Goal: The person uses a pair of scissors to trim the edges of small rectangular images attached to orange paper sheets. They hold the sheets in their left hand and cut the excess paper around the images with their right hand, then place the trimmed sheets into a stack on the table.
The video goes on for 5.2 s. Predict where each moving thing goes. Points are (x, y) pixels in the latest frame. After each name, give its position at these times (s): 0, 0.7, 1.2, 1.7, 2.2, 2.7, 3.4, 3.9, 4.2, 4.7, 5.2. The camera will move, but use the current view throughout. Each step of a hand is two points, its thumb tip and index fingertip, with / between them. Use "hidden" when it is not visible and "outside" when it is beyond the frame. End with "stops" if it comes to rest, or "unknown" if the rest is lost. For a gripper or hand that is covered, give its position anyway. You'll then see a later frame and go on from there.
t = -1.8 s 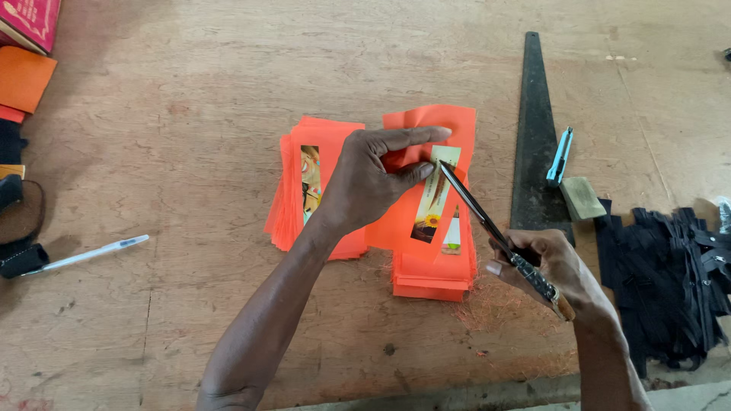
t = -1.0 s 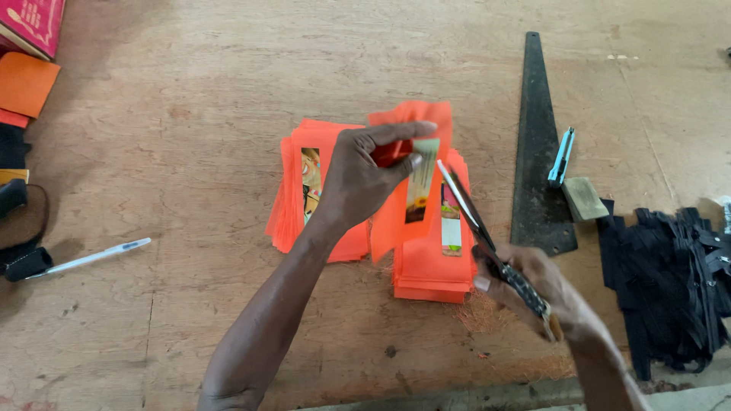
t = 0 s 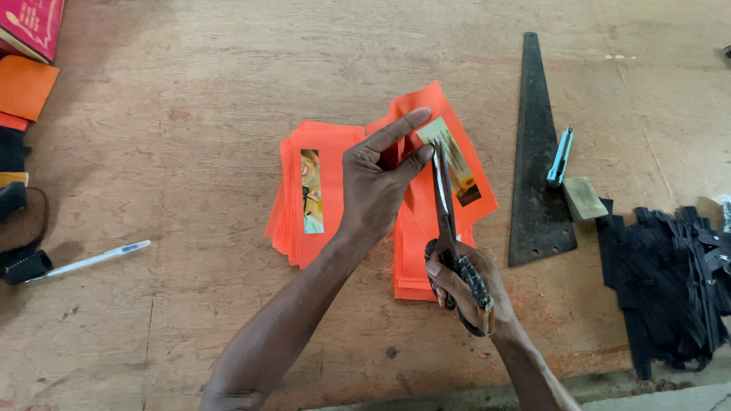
large black-handled scissors: (449, 242) (441, 238) (439, 237) (433, 241) (573, 195) (569, 175) (490, 244) (485, 245) (489, 244) (496, 239) (497, 236)
orange sheet with sunflower picture: (440, 163) (439, 162) (440, 163) (443, 166) (435, 178) (440, 219) (435, 143) (446, 178) (449, 180) stops
left hand: (430, 152)/(424, 113) (427, 151)/(422, 113) (427, 152)/(421, 114) (427, 151)/(422, 113) (424, 166)/(390, 95) (447, 199)/(456, 186) (416, 144)/(417, 114) (425, 172)/(434, 132) (425, 170)/(429, 128) (428, 167)/(429, 121) (430, 167)/(426, 120)
right hand: (426, 264)/(429, 266) (418, 255)/(423, 266) (413, 254)/(420, 264) (405, 260)/(414, 268) (496, 226)/(525, 210) (526, 189)/(533, 185) (485, 272)/(481, 278) (475, 270)/(479, 272) (476, 268)/(482, 266) (483, 261)/(499, 267) (485, 260)/(497, 262)

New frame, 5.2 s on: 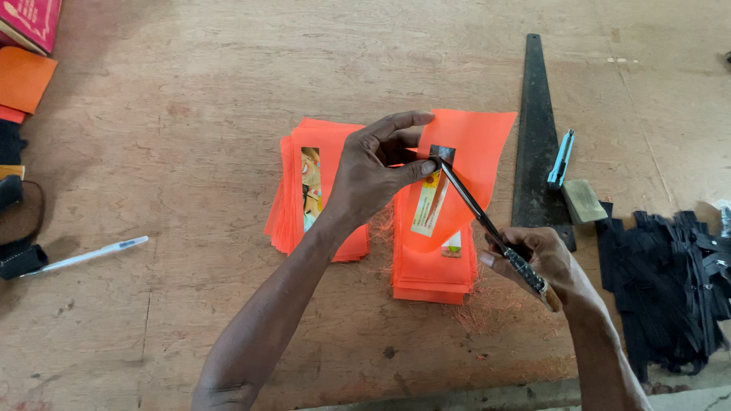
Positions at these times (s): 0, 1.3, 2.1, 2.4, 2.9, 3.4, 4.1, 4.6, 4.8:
large black-handled scissors: (497, 235) (501, 244) (490, 251) (466, 254) (455, 249) (453, 253) (454, 245) stops
orange sheet with sunflower picture: (456, 176) (454, 188) (452, 187) (453, 164) (451, 157) (459, 147) (455, 150) (451, 143) (452, 143)
left hand: (433, 165)/(430, 117) (429, 174)/(434, 146) (427, 173)/(440, 152) (431, 166)/(436, 135) (434, 167)/(433, 128) stops
right hand: (484, 259)/(496, 261) (486, 273)/(510, 275) (485, 284)/(497, 290) (456, 286)/(453, 289) (439, 271)/(439, 276) (439, 274)/(444, 289) (436, 267)/(439, 272) (434, 261)/(440, 270) (433, 260)/(437, 271)

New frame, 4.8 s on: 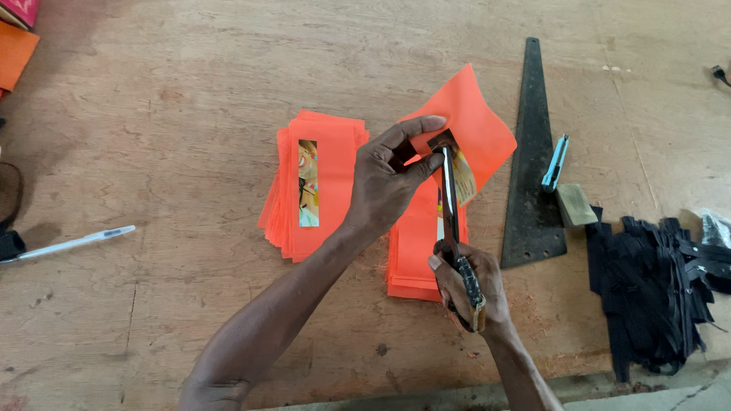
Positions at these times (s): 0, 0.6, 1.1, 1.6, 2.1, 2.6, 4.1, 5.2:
large black-handled scissors: (452, 241) (449, 244) (441, 250) (497, 269) (490, 253) (501, 239) (485, 250) (484, 261)
orange sheet with sunflower picture: (457, 140) (459, 143) (460, 151) (377, 185) (341, 189) (326, 181) stops
orange sheet with pink and green picture: (424, 221) (424, 221) (424, 221) (424, 221) (424, 221) (424, 221) (445, 203) (413, 188)
left hand: (440, 158)/(439, 121) (440, 161)/(443, 126) (443, 163)/(448, 123) (371, 161)/(377, 117) (328, 168)/(347, 134) (430, 179)/(428, 161) (442, 179)/(457, 169) (420, 164)/(431, 136)
right hand: (432, 258)/(434, 269) (428, 260)/(430, 271) (416, 269)/(423, 281) (477, 287)/(473, 297) (471, 270)/(472, 279) (481, 249)/(493, 261) (482, 253)/(488, 247) (470, 289)/(484, 289)

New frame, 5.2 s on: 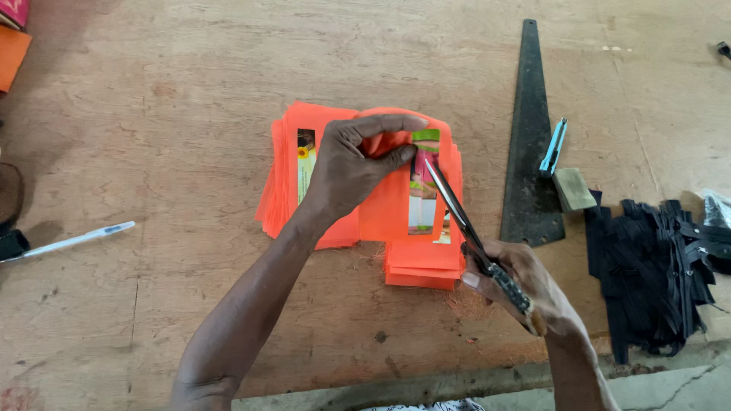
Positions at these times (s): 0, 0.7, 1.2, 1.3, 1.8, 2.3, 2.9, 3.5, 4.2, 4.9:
large black-handled scissors: (479, 250) (483, 243) (487, 243) (487, 242) (489, 241) (492, 246) (487, 242) (455, 248) (440, 238) (432, 234)
orange sheet with pink and green picture: (405, 178) (409, 189) (409, 189) (409, 189) (408, 191) (410, 188) (407, 188) (418, 163) (425, 159) (421, 153)
left hand: (411, 153)/(420, 124) (418, 164)/(429, 131) (417, 166)/(430, 132) (419, 164)/(430, 131) (421, 166)/(435, 132) (421, 170)/(439, 138) (419, 168)/(439, 136) (419, 154)/(422, 122) (422, 151)/(415, 115) (422, 150)/(415, 116)
right hand: (464, 279)/(479, 278) (467, 268)/(479, 269) (475, 267)/(487, 265) (476, 266)/(491, 264) (477, 262)/(496, 267) (476, 268)/(497, 273) (480, 264)/(493, 268) (444, 280)/(442, 282) (421, 260)/(423, 264) (409, 254)/(414, 264)

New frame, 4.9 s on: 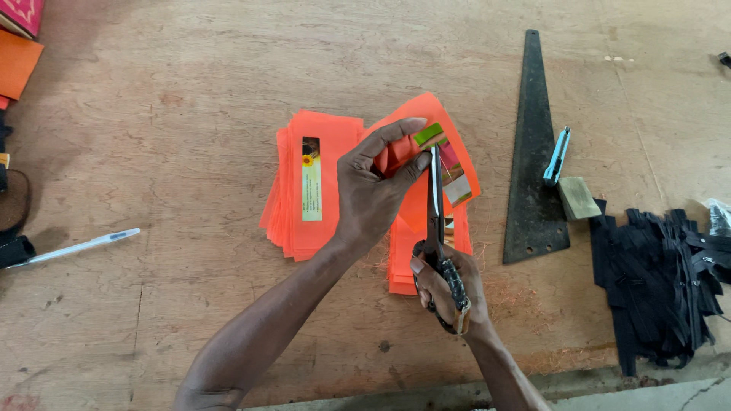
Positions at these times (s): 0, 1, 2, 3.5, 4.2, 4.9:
large black-handled scissors: (435, 242) (488, 225) (517, 228) (487, 245) stops
orange sheet with pink and green picture: (425, 162) (430, 157) (428, 162) (448, 176) stops
left hand: (426, 159)/(419, 126) (407, 142)/(391, 98) (415, 154)/(424, 133) (426, 167)/(434, 133) (425, 170)/(437, 139) (425, 171)/(437, 140)
right hand: (412, 262)/(418, 272) (445, 248)/(446, 234) (489, 255)/(496, 250) (470, 270)/(497, 277) (475, 269)/(493, 272) (477, 268)/(495, 277)

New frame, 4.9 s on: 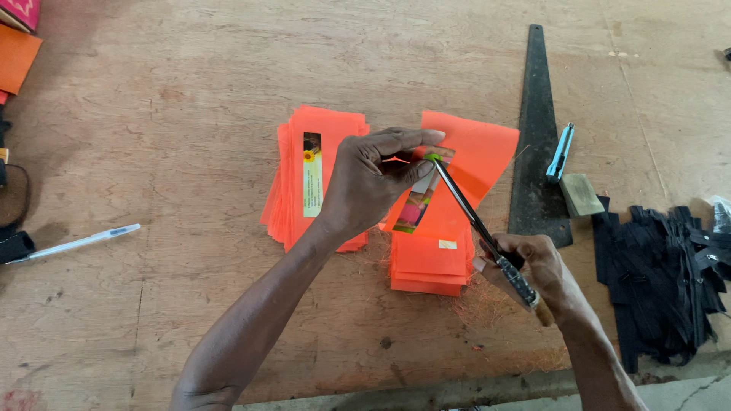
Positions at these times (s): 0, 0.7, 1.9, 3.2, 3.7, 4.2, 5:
large black-handled scissors: (491, 244) (460, 252) (438, 239) (457, 279) (481, 248) (499, 240) (504, 236)
orange sheet with pink and green picture: (449, 174) (447, 155) (446, 132) (384, 149) (335, 176) stops
orange sheet with face picture: (431, 251) (431, 251) (431, 251) (431, 251) (431, 251) (431, 251) (462, 216)
left hand: (428, 167)/(440, 136) (423, 159)/(427, 126) (423, 155)/(423, 119) (370, 132)/(358, 82) (320, 163)/(334, 127) (430, 174)/(424, 151) (414, 183)/(434, 185)
right hand: (479, 265)/(498, 274) (446, 279)/(451, 290) (416, 259)/(422, 270) (437, 306)/(443, 310) (461, 263)/(460, 266) (480, 251)/(489, 260) (499, 249)/(502, 250)

